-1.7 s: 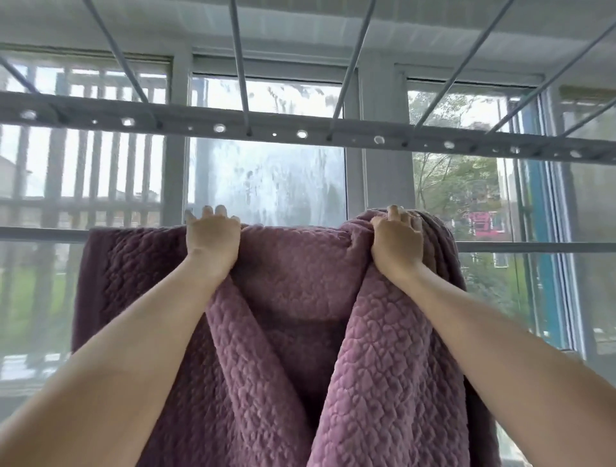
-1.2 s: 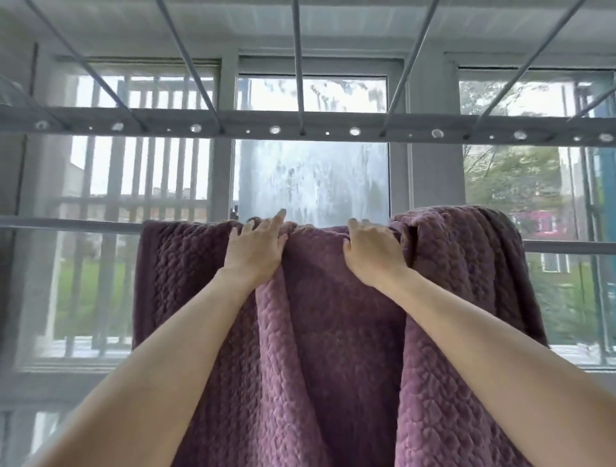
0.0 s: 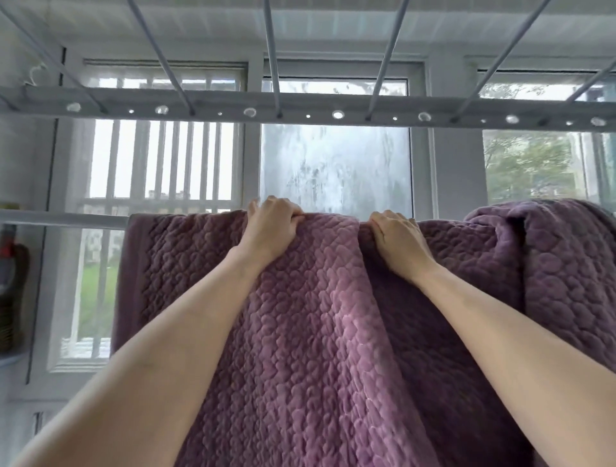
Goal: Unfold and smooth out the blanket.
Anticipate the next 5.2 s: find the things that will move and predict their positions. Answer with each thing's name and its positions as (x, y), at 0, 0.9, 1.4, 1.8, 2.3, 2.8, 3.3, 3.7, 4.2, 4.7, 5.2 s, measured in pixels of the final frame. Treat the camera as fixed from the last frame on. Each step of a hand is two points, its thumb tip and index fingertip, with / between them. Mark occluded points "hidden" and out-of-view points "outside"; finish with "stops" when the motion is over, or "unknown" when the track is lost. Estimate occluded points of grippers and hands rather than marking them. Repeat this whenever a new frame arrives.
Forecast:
purple quilted blanket: (366, 342) (313, 337) (238, 352) (219, 368) (263, 361) (473, 365) (512, 349) (505, 337) (574, 378) (507, 356) (469, 337)
left hand: (296, 212)/(301, 216) (187, 226)/(181, 202) (121, 222)/(129, 223) (23, 228)/(23, 215) (198, 220)/(203, 205) (527, 218)/(505, 200) outside/(562, 198) (542, 231)/(524, 209) (575, 259)/(514, 207) (526, 232)/(512, 218) (523, 196)/(501, 212)
right hand: (374, 218)/(374, 233) (275, 229)/(279, 216) (205, 219)/(222, 205) (220, 231)/(251, 221) (212, 240)/(231, 219) (576, 255)/(575, 246) outside outside outside/(593, 255) (556, 232)/(545, 196) (489, 184)/(501, 194)

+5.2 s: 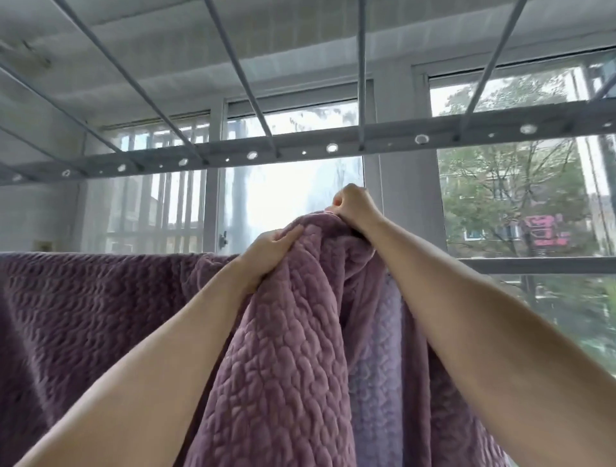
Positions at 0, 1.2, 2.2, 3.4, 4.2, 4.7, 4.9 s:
purple quilted blanket: (260, 361) (287, 362) (230, 334) (291, 368) (312, 376) (256, 362) (249, 360)
left hand: (307, 226)/(309, 239) (298, 203)/(305, 204) (255, 229)/(263, 230) (323, 231)/(327, 224) (362, 276)/(375, 233) (281, 230)/(280, 212) (257, 234)/(255, 223)
right hand: (329, 210)/(338, 219) (381, 262)/(372, 246) (298, 214)/(291, 218) (410, 246)/(400, 252) (413, 259)/(400, 251) (361, 224)/(355, 226) (399, 215)/(394, 218)

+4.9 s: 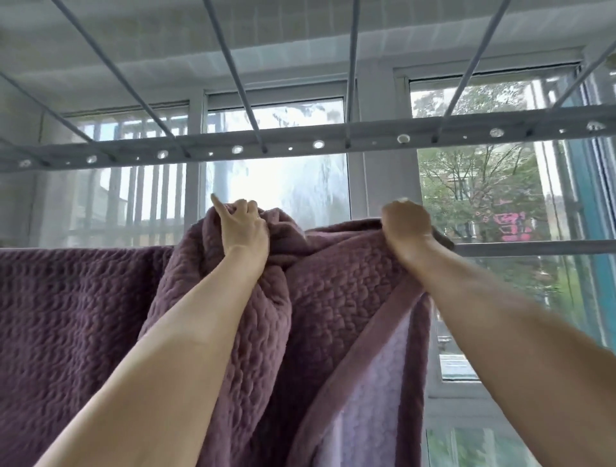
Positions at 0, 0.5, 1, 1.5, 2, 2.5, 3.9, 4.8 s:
purple quilted blanket: (255, 356) (275, 366) (316, 383) (407, 377) (468, 365) (437, 362) (349, 371) (365, 366)
left hand: (259, 229)/(255, 218) (314, 244)/(301, 234) (386, 252)/(378, 225) (442, 245)/(436, 228) (492, 222)/(483, 229) (462, 224)/(448, 228) (340, 222)/(343, 223) (295, 264)/(305, 249)
right hand: (399, 211)/(393, 214) (378, 259)/(377, 257) (440, 309)/(460, 308) outside outside (594, 230)/(581, 244) (402, 243)/(395, 243) (414, 249)/(408, 254)

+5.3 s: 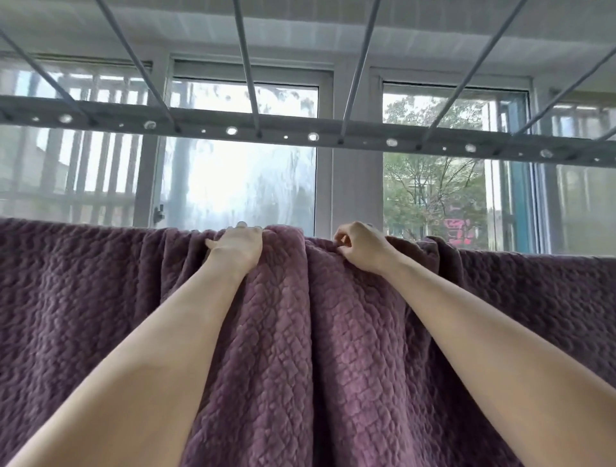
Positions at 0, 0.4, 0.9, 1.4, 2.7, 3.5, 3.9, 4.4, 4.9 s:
purple quilted blanket: (308, 351) (306, 354) (302, 358) (282, 351) (297, 358) (316, 355) (290, 351) (311, 341) (311, 352)
left hand: (244, 245)/(254, 234) (248, 243)/(259, 236) (265, 241)/(263, 231) (206, 234)/(218, 228) (241, 244)/(249, 235) (274, 237)/(283, 243) (262, 226)/(266, 230) (301, 212)/(301, 217) (242, 214)/(236, 212)
right hand: (341, 245)/(338, 246) (411, 234)/(403, 235) (397, 233)/(384, 235) (318, 228)/(315, 231) (375, 238)/(362, 236) (282, 251)/(320, 220) (318, 235)/(307, 222) (375, 201)/(376, 218) (396, 212)/(390, 232)

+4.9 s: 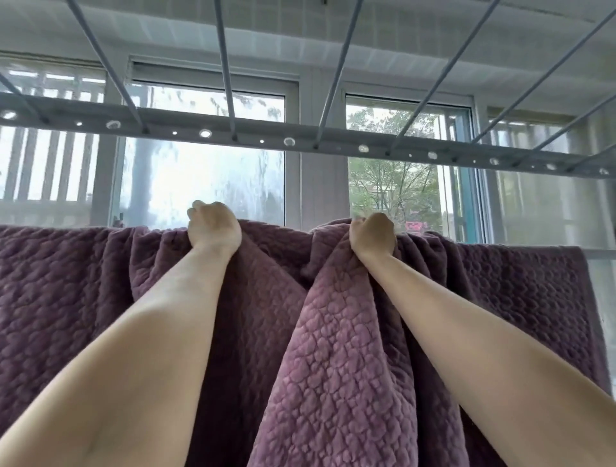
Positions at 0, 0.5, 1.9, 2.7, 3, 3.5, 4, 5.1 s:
purple quilted blanket: (289, 351) (291, 355) (309, 360) (357, 364) (460, 374) (519, 362) (575, 340) outside
left hand: (216, 220)/(210, 218) (267, 236)/(275, 241) (274, 235)/(279, 237) (404, 233)/(399, 226) (538, 245)/(530, 236) (576, 256)/(562, 239) outside outside
right hand: (363, 215)/(359, 233) (316, 247)/(313, 245) (354, 246)/(348, 246) (464, 245)/(462, 236) (595, 262)/(599, 255) (589, 293)/(580, 293) outside outside

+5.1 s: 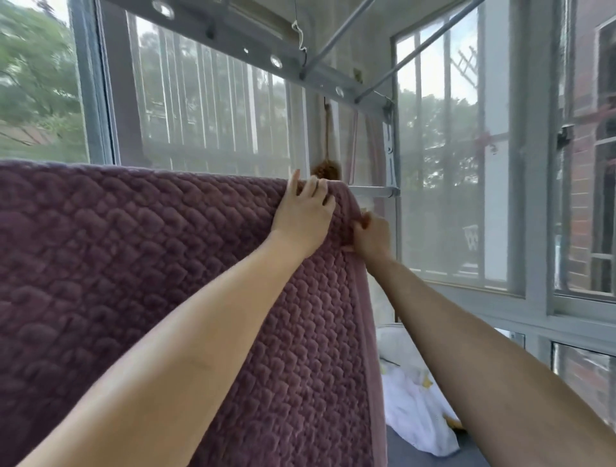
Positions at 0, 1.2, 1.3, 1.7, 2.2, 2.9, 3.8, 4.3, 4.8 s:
purple quilted blanket: (255, 347) (157, 367) (155, 367) (191, 319) (266, 318) (325, 289) (168, 327) hidden hidden
left hand: (323, 209)/(333, 187) (238, 452)/(229, 458) (254, 446)/(252, 443) (320, 328)/(334, 309) (333, 181)/(319, 173) (393, 183)/(370, 179) (153, 161)/(126, 178) unknown
right hand: (356, 226)/(351, 229) outside (275, 461)/(276, 445) (307, 366)/(310, 355) (328, 237)/(320, 240) (400, 221)/(396, 224) (216, 185)/(219, 188) unknown

